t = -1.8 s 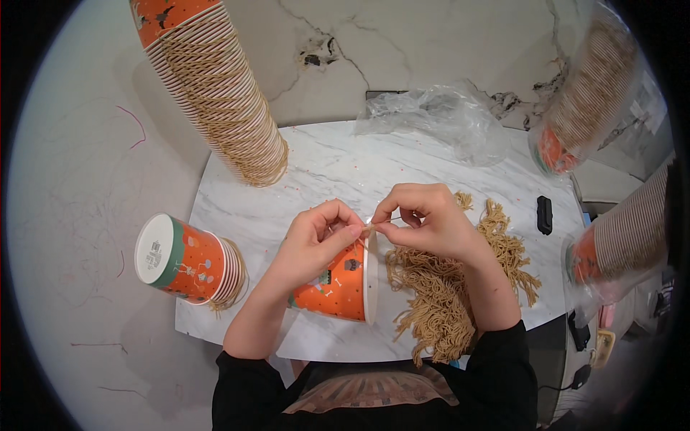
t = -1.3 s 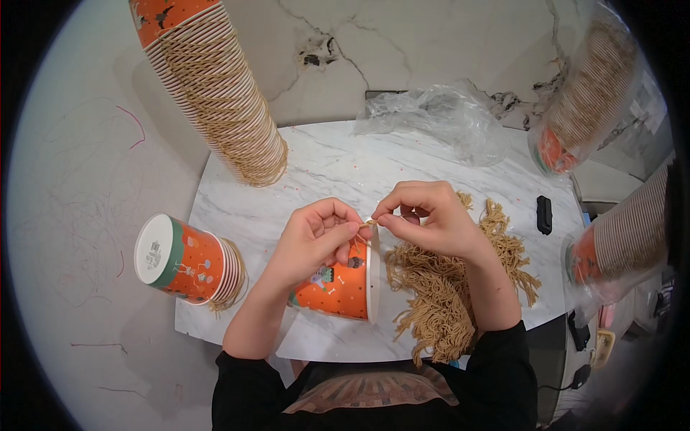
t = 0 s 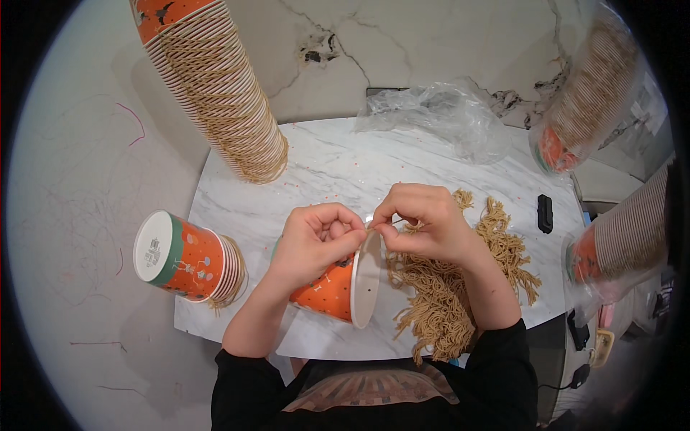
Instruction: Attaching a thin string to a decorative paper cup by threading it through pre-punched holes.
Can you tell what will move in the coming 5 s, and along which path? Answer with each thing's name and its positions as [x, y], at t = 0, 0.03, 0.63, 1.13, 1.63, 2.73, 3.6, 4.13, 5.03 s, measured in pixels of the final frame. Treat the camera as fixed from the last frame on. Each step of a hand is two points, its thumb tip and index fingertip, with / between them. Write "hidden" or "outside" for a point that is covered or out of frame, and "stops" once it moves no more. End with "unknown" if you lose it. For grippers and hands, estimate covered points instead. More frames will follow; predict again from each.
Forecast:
orange patterned paper cup: [334, 280] [334, 280] [330, 279] [331, 282] [336, 287] [340, 285] [356, 290] [358, 293] [371, 298]
thin tan string: [369, 228] [369, 228] [371, 231] [369, 232] [369, 232] [369, 226] [380, 235] [407, 238] [412, 233]
left hand: [363, 234]/[362, 233] [363, 234]/[362, 234] [365, 237]/[365, 237] [358, 240]/[359, 237] [356, 241]/[356, 240] [355, 233]/[352, 233] [372, 246]/[373, 240] [392, 279]/[388, 275] [383, 268]/[382, 261]
right hand: [386, 228]/[383, 223] [386, 228]/[383, 223] [389, 230]/[386, 223] [383, 231]/[383, 224] [385, 231]/[377, 222] [388, 226]/[387, 218] [389, 224]/[392, 218] [412, 208]/[420, 204] [438, 206]/[432, 202]

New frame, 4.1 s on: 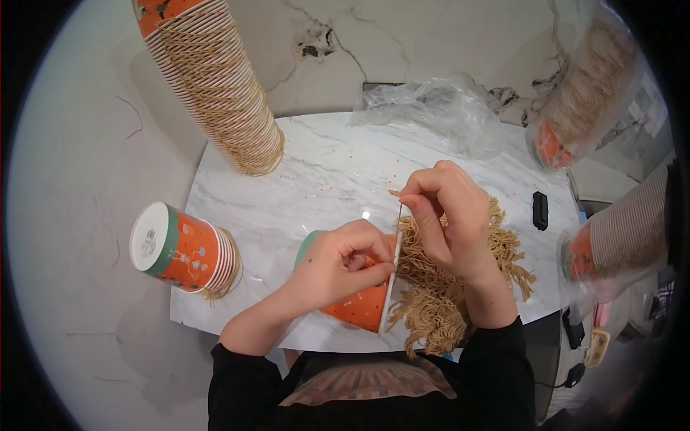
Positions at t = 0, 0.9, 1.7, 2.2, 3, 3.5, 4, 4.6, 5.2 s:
orange patterned paper cup: [349, 282] [364, 290] [360, 290] [363, 289] [373, 286] [368, 287] [378, 287] [385, 294] [350, 239]
thin tan string: [398, 228] [403, 224] [378, 256] [384, 250] [380, 245] [377, 241] [371, 243] [362, 243] [401, 220]
left hand: [384, 270]/[380, 266] [375, 259]/[374, 252] [368, 246]/[366, 247] [376, 252]/[377, 247] [385, 253]/[379, 249] [377, 263]/[370, 256] [383, 255]/[379, 246] [382, 264]/[377, 256] [284, 231]/[281, 226]
right hand: [403, 198]/[410, 194] [428, 196]/[422, 192] [392, 261]/[399, 246] [398, 253]/[395, 238] [395, 241]/[397, 236] [388, 229]/[396, 225] [387, 235]/[394, 230] [379, 242]/[388, 235] [496, 238]/[469, 223]

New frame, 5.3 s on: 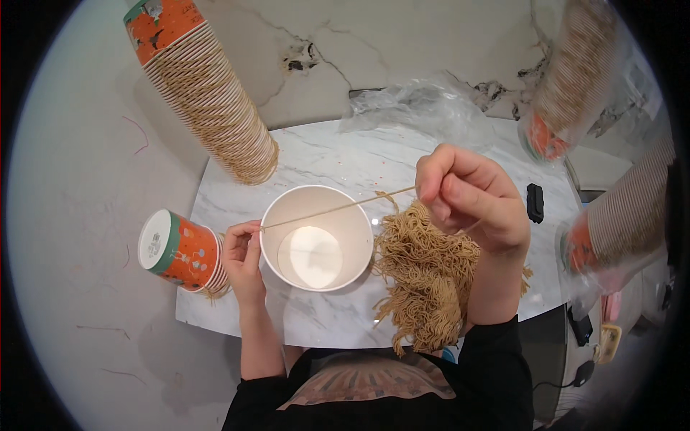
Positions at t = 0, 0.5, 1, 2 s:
orange patterned paper cup: [316, 238] [297, 241] stops
thin tan string: [367, 200] [320, 229] [325, 214] [337, 241]
left hand: [258, 233]/[257, 228] [248, 264]/[237, 249] [355, 272]/[358, 262] [318, 208]/[315, 215]
right hand: [448, 187]/[418, 194] [365, 196]/[345, 210] [354, 199]/[339, 194] [335, 215]/[334, 206]

